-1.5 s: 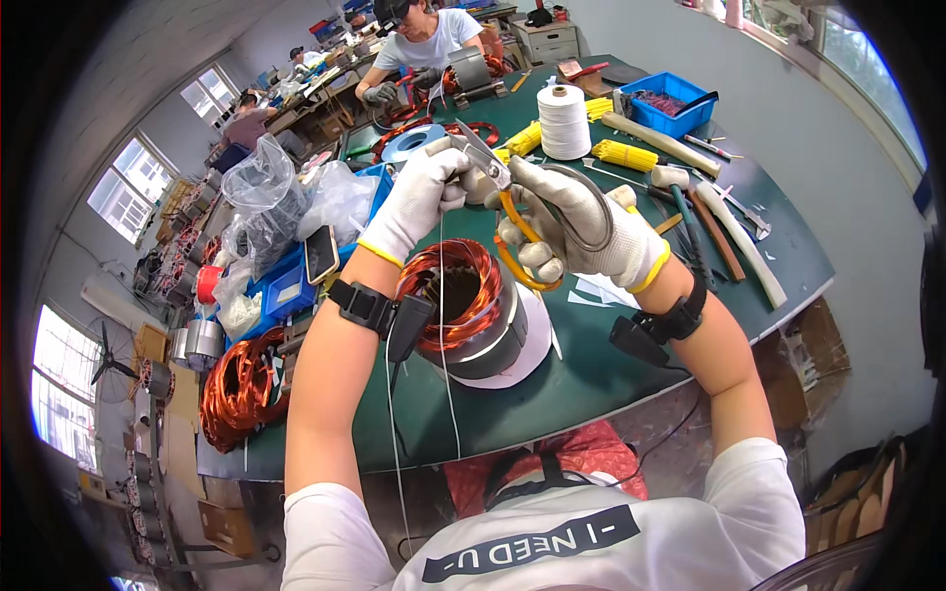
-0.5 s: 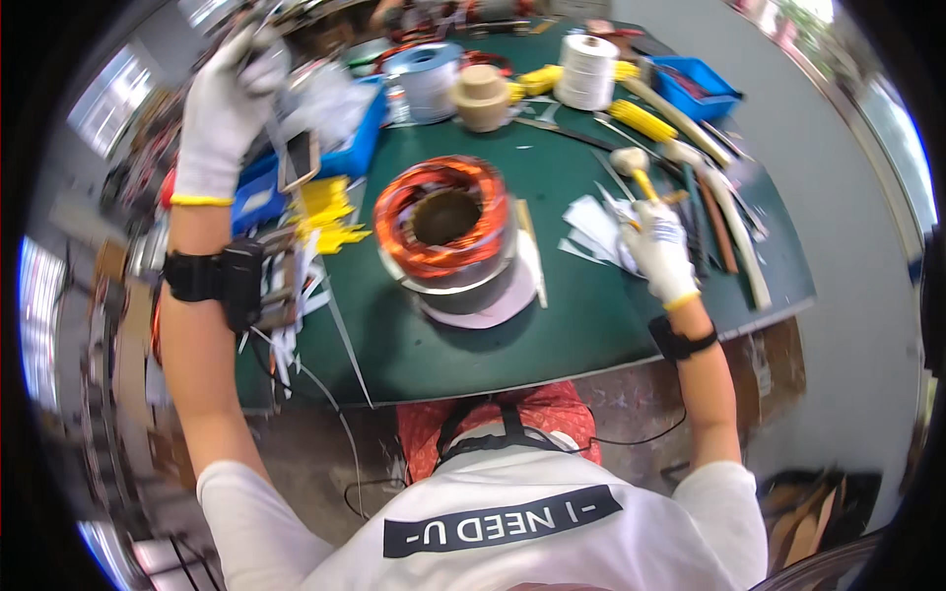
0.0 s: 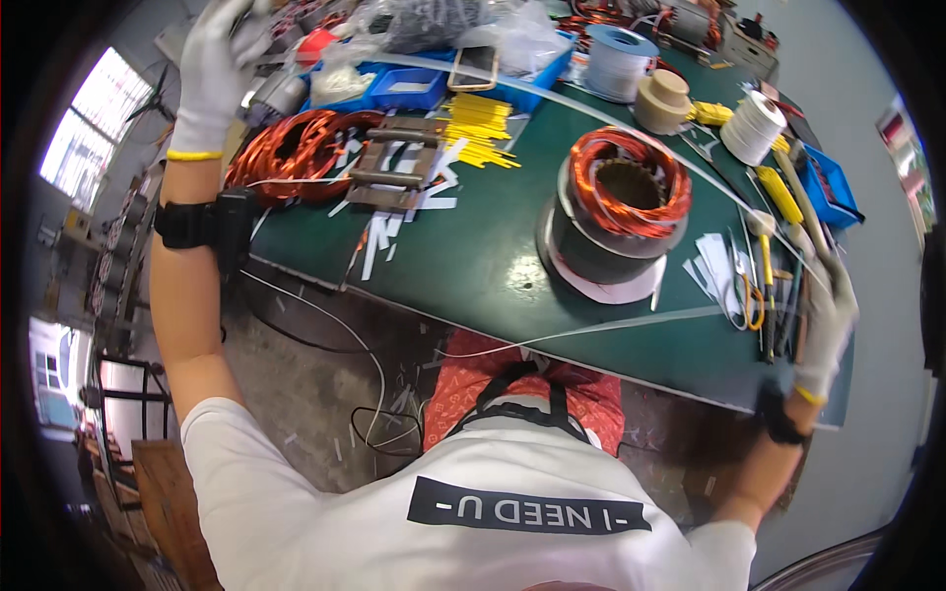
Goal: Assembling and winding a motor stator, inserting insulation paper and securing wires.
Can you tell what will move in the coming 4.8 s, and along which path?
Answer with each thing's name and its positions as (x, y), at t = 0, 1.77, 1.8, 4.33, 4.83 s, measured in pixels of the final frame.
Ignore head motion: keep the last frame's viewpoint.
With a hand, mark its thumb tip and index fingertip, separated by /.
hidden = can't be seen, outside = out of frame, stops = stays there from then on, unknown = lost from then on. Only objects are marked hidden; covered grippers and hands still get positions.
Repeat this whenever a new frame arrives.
white lacing cord: (591, 112) (600, 362) (597, 357) (462, 328) (435, 296)
left hand: outside (555, 341)/(539, 332) (559, 330)/(540, 321) unknown
right hand: (816, 266)/(814, 249) (859, 389)/(856, 365) (859, 389)/(856, 365) (536, 443)/(533, 438) (722, 477)/(723, 477)

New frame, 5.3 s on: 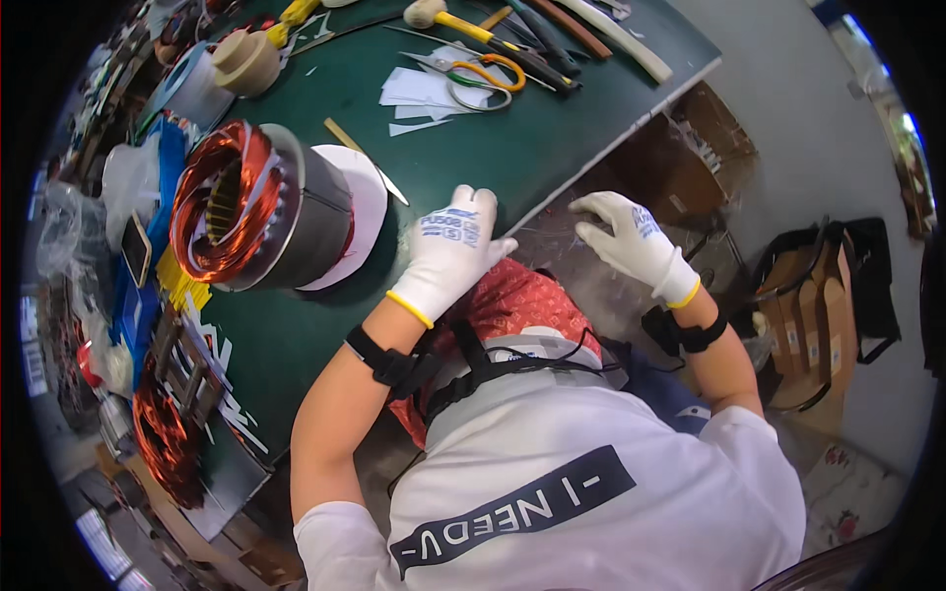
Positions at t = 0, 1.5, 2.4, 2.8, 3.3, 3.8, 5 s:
white lacing cord: (540, 236) (529, 260) (324, 331) (321, 270) (335, 356) (338, 358) (360, 355)
thin metal lacing needle: (588, 219) (534, 225) (318, 328) (294, 315) (297, 299) (304, 315) hidden
left hand: (508, 241)/(483, 208) (484, 229)/(480, 213) (287, 344)/(329, 315) (288, 321)/(330, 297) (317, 320)/(314, 295) (313, 333)/(292, 312) (183, 446)/(180, 443)
right hand: (584, 226)/(577, 207) (557, 256)/(547, 240) (337, 331)/(315, 299) (372, 215)/(350, 174) (308, 299)/(301, 283) (315, 310)/(301, 304) (612, 263)/(615, 253)

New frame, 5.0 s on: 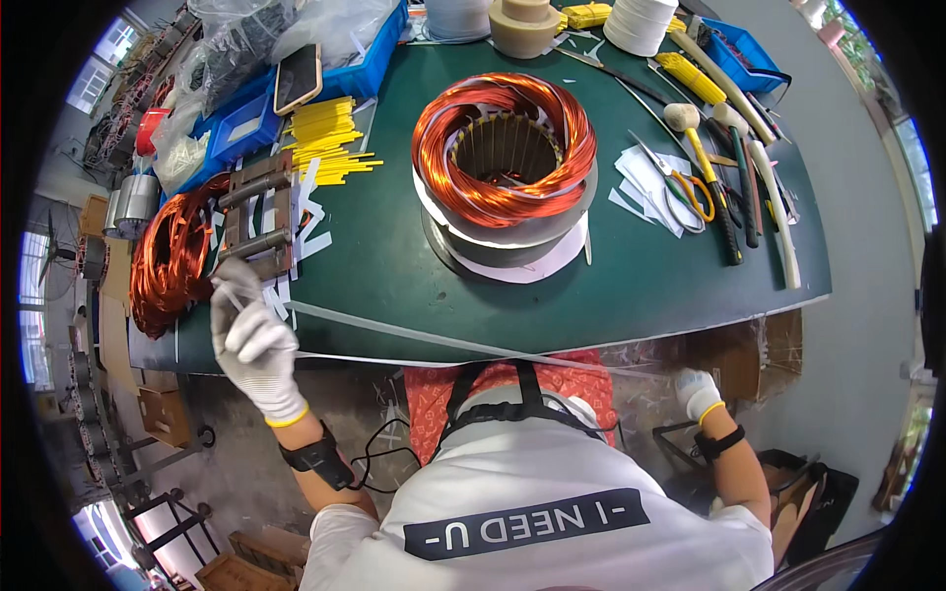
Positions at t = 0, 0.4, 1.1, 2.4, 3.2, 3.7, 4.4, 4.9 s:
white lacing cord: (458, 344) (469, 340) (497, 327) hidden (581, 310) (542, 287) (529, 332) (508, 352)
left hand: (221, 301)/(223, 297) (507, 357)/(521, 317) (414, 401)/(410, 389) (412, 386)/(423, 367) (445, 353)/(446, 348) (485, 290)/(520, 324) (515, 346)/(518, 333) (502, 370)/(470, 352)
right hand: (659, 395)/(665, 389) (526, 362)/(511, 330) (515, 116)/(487, 51) (636, 367)/(632, 301) (746, 308)/(750, 288) (596, 287)/(593, 277) (548, 348)/(540, 342) (537, 360)/(532, 352)

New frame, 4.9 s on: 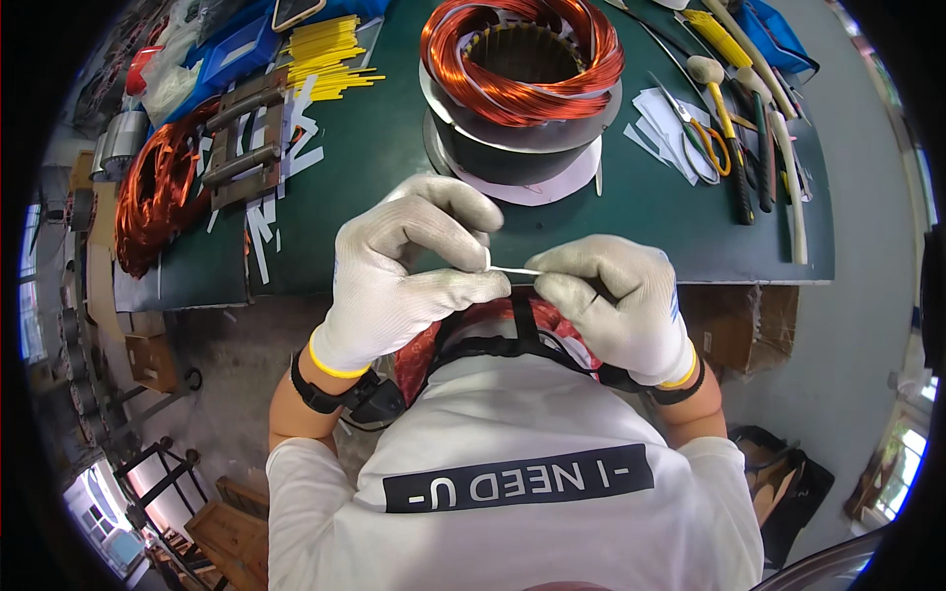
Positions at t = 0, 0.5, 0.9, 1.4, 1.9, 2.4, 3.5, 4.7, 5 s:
white lacing cord: (513, 270) (490, 264) (511, 258) (509, 265) (498, 274) (502, 273) (484, 246) hidden hidden
stator with copper windings: (520, 83) (520, 83) (520, 83) (520, 83) (520, 83) (520, 83) (520, 83) (534, 76) (540, 76)
red lighter: hidden hidden hidden hidden hidden (759, 58) (516, 240) (686, 178) (686, 178)
left hand: (505, 290)/(470, 264) (444, 240)/(431, 196) (478, 239)/(460, 250) (415, 205)/(416, 227) (454, 237)/(449, 242) (469, 233)/(459, 233) (469, 222)/(463, 247) (466, 142)/(528, 66) (456, 124)/(501, 44)
right hand: (544, 284)/(538, 273) (532, 314)/(528, 301) (598, 191)/(611, 171) (744, 107)/(742, 107) (752, 96)/(752, 93) (748, 63)/(744, 62) (508, 247)/(530, 248) (517, 174)/(522, 165) (562, 151)/(562, 129)

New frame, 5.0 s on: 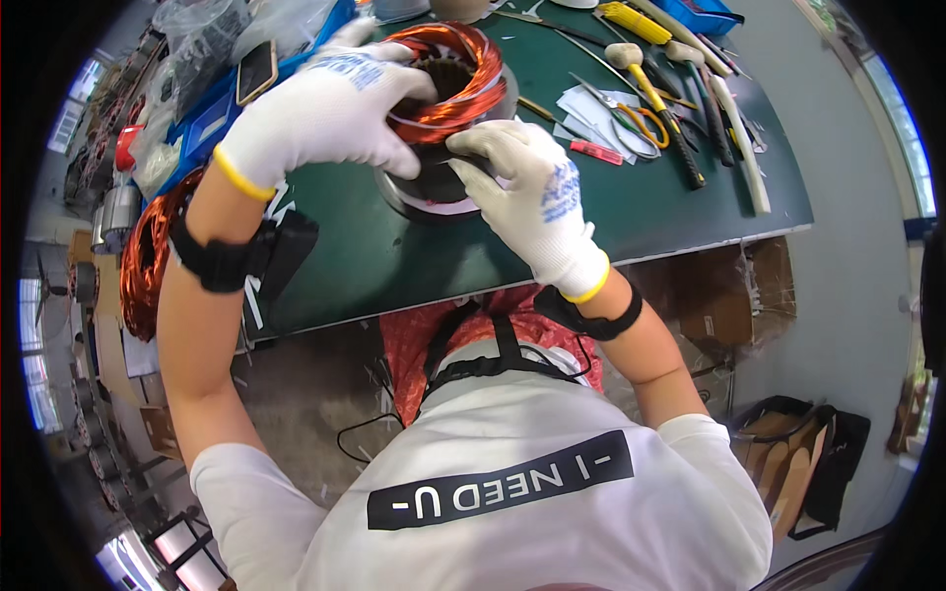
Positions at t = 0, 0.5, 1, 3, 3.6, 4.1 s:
white lacing cord: hidden (439, 166) (501, 238) (399, 224) (411, 194) (434, 147)
thin metal lacing needle: hidden hidden (531, 153) hidden (473, 157) hidden
stator with copper windings: (448, 100) (442, 102) (422, 90) (443, 100) (432, 105) (432, 105)
left hand: (387, 157)/(411, 83) (413, 192)/(432, 101) (518, 280)/(517, 158) (418, 187)/(431, 101) (352, 181)/(339, 167) (439, 180)/(433, 178)
right hand: (469, 156)/(464, 137) (466, 172)/(458, 156) (566, 179)/(516, 147) (479, 185)/(452, 158) (493, 192)/(479, 167) (469, 198)/(472, 184)

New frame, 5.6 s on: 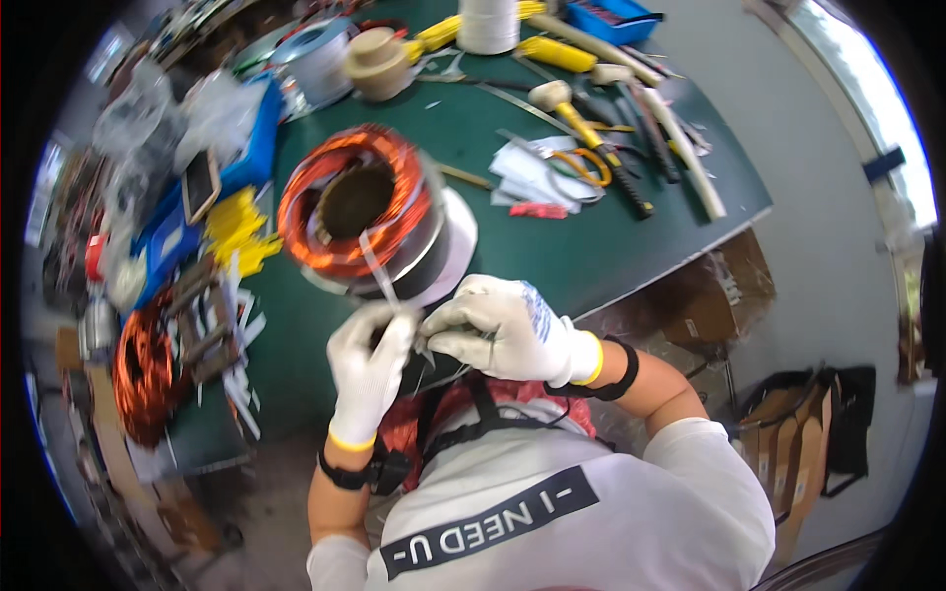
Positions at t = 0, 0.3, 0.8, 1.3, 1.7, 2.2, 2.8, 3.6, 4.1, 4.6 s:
white lacing cord: (384, 281) (377, 313) (463, 310) (463, 292) (368, 330) (365, 333) (377, 374) (410, 331) (448, 324) (474, 352)
thin metal lacing needle: hidden hidden hidden hidden hidden (586, 417) (625, 389) hidden hidden hidden
left hand: (406, 314)/(411, 318) (404, 351)/(407, 368) (418, 373)/(426, 370) (347, 412)/(318, 379) (534, 437)/(514, 374) (503, 406)/(481, 342) (540, 382)/(532, 353) (382, 259)/(356, 196) (388, 251)/(384, 238) (384, 252)/(388, 247)
right hand: (436, 349)/(431, 332) (614, 61)/(621, 63) (603, 61)/(604, 64) (674, 21)/(664, 19) (493, 404)/(475, 343) (549, 413)/(514, 395) (635, 388)/(572, 404) (456, 375)/(424, 349) (489, 258)/(491, 221) (410, 262)/(366, 268)

